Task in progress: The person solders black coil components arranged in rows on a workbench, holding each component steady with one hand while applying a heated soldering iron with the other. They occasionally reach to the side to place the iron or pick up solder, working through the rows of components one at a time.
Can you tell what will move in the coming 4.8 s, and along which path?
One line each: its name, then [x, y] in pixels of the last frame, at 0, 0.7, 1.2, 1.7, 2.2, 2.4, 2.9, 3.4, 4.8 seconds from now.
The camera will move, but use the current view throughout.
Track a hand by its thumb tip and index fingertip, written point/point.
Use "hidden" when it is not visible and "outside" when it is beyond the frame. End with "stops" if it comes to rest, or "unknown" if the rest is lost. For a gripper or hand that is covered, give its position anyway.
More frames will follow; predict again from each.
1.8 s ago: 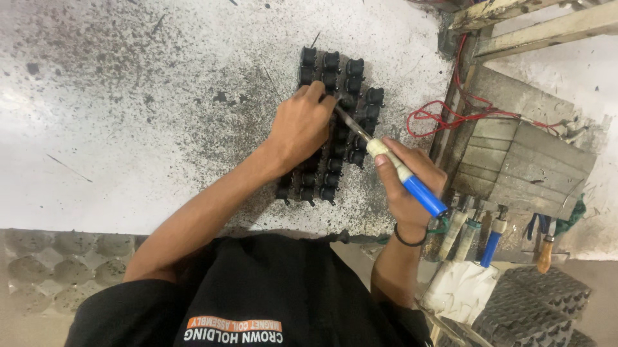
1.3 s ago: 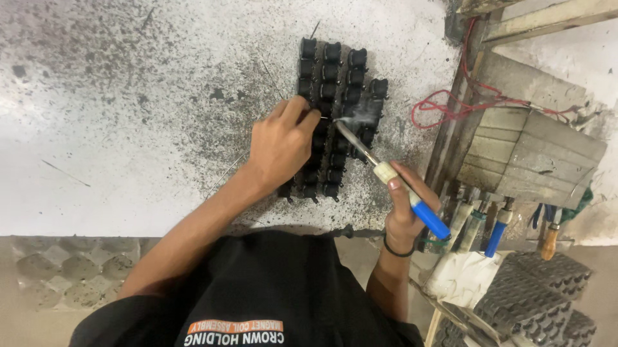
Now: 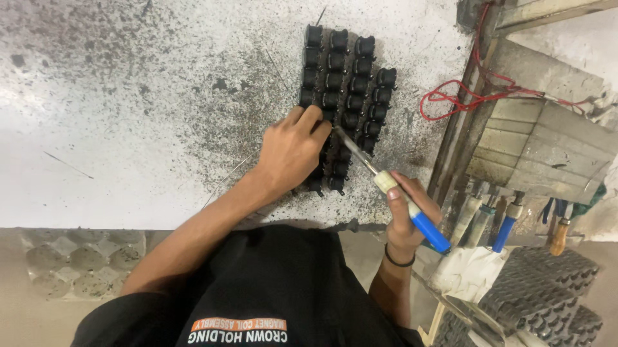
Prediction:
blue-handled soldering iron: [393, 189] [393, 205] [385, 212] [388, 207] [388, 207] [381, 213] [385, 222] [375, 227] [380, 241]
thin solder wire: [333, 126] [325, 137] [334, 147] [330, 141] [331, 143] [335, 142] [317, 154] [327, 157] [324, 176]
left hand: [316, 137]/[324, 129] [298, 149]/[315, 132] [318, 157]/[326, 144] [313, 154]/[321, 145] [311, 158]/[324, 145] [314, 162]/[323, 149] [293, 163]/[311, 148] [313, 172]/[321, 159] [307, 184]/[317, 174]
right hand: [392, 190]/[397, 170] [395, 207]/[398, 186] [377, 208]/[387, 190] [384, 205]/[392, 186] [383, 203]/[392, 184] [372, 207]/[383, 191] [386, 227]/[391, 205] [370, 224]/[380, 208] [376, 239]/[384, 220]

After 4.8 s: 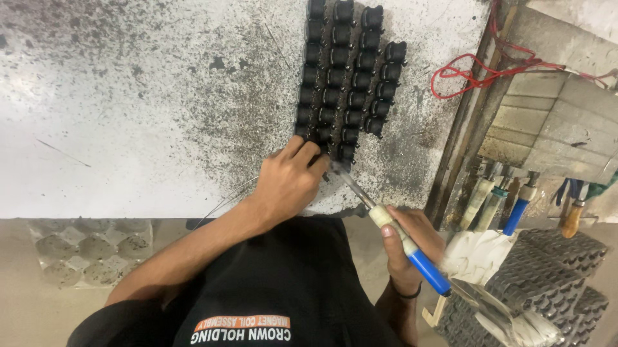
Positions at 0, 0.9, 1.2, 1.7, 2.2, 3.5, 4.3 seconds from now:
blue-handled soldering iron: [389, 227] [388, 243] [385, 242] [376, 246] [375, 247] [355, 246] [367, 236]
thin solder wire: [329, 160] [313, 175] [322, 177] [327, 176] [333, 171] [296, 177] hidden
left hand: [312, 168]/[322, 157] [292, 183]/[307, 166] [306, 193]/[314, 177] [313, 188]/[320, 175] [313, 188]/[330, 170] [274, 188]/[289, 176] [233, 173]/[251, 166]
right hand: [385, 224]/[393, 205] [388, 246]/[392, 228] [385, 244]/[390, 226] [372, 246]/[381, 229] [372, 245]/[381, 230] [353, 247]/[362, 229] [363, 233]/[369, 216]

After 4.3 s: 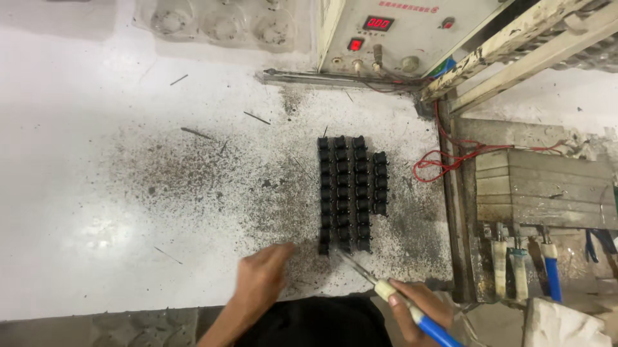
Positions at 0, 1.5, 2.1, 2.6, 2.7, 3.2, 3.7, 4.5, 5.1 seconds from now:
blue-handled soldering iron: [397, 298] [389, 290] [403, 280] [388, 271] [377, 271] [393, 258] [380, 253] [390, 241] [381, 235]
thin solder wire: hidden [326, 242] [313, 230] [331, 227] [332, 229] [321, 200] [331, 215] [330, 200] [329, 198]
left hand: [280, 254]/[293, 245] [313, 247]/[320, 237] [298, 235]/[308, 225] [315, 235]/[324, 226] [319, 240]/[326, 228] [302, 214]/[310, 205] [320, 225]/[324, 217] [312, 207]/[322, 198] [324, 203]/[325, 199]
right hand: [393, 295]/[394, 278] [387, 290]/[389, 274] [402, 277]/[400, 261] [383, 267]/[386, 254] [369, 269]/[372, 256] [400, 258]/[398, 244] [375, 251]/[377, 238] [394, 242]/[394, 230] [373, 235]/[378, 221]

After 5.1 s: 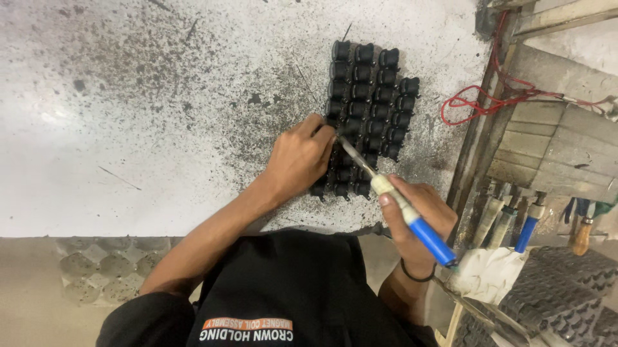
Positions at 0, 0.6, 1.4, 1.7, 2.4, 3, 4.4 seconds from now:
blue-handled soldering iron: [394, 197] [401, 178] [411, 167] [407, 160] [400, 154] [412, 140] [417, 114]
thin solder wire: [336, 133] [339, 120] [346, 98] [341, 91] [343, 95] [346, 79] [347, 56]
left hand: [329, 138]/[331, 134] [317, 127]/[329, 120] [318, 107]/[328, 111] [317, 95]/[334, 83] [324, 103]/[335, 98] [320, 85]/[332, 78] [322, 58]/[334, 53]
right hand: [384, 196]/[394, 178] [402, 178]/[407, 161] [415, 164]/[419, 146] [408, 163]/[415, 146] [390, 152]/[402, 133] [411, 140]/[419, 122] [416, 113]/[422, 95]

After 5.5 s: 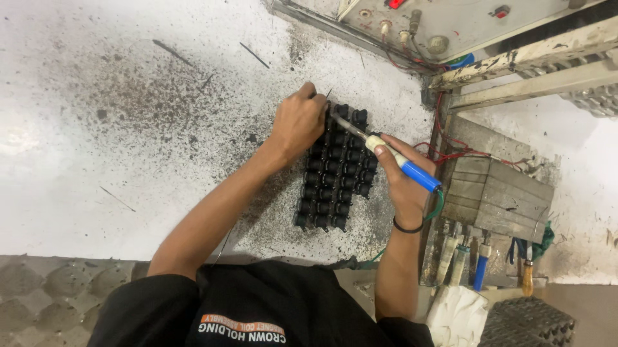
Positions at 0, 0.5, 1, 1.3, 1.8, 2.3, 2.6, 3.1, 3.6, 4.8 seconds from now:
blue-handled soldering iron: [384, 150] [457, 289] [462, 300] [477, 262] stops
cream-handled soldering iron: [449, 246] [449, 246] [449, 246] [449, 246] [448, 249] [406, 281] [382, 223] [366, 261] [344, 272] [347, 269]
thin solder wire: [327, 102] [339, 102] [362, 262] [355, 251] [358, 263] [397, 284] [389, 245] [322, 218] [303, 223] [304, 221]
left hand: [316, 105]/[319, 107] [336, 103]/[336, 103] [357, 258]/[363, 257] [349, 249]/[356, 247] [355, 261]/[362, 258] [390, 281]/[398, 280] [388, 241]/[393, 240] [303, 221]/[323, 214] [291, 229]/[301, 220] [294, 231]/[302, 220]
right hand: [378, 149]/[386, 136] [462, 283]/[468, 275] [473, 311]/[465, 294] [469, 266]/[472, 261] [453, 255]/[460, 255] [394, 288]/[412, 287] [360, 267]/[379, 264] [374, 275]/[366, 255] [340, 279]/[341, 264] [344, 278]/[342, 265]

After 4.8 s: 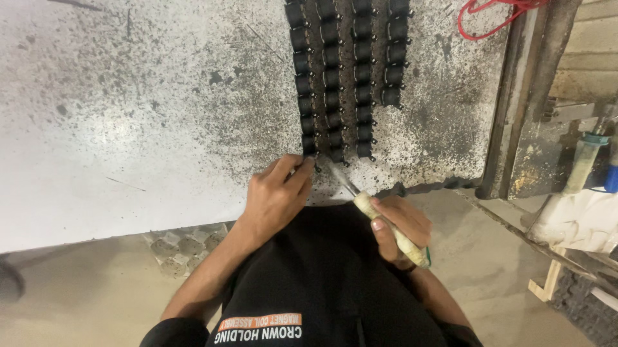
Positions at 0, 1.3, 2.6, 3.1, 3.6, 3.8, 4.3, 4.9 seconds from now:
cream-handled soldering iron: [374, 211] [365, 230] [369, 224] [393, 189] [384, 192] [382, 190] [386, 188] [389, 188]
thin solder wire: [315, 160] [308, 162] [310, 161] [314, 137] [316, 142] stops
left hand: [306, 174]/[311, 161] [302, 175]/[303, 159] [307, 171]/[305, 159] [292, 157]/[303, 133] [306, 159]/[310, 143] stops
right hand: [374, 220]/[371, 204] [366, 236]/[370, 223] [371, 232]/[373, 216] [400, 197]/[395, 176] [389, 202]/[387, 181] stops

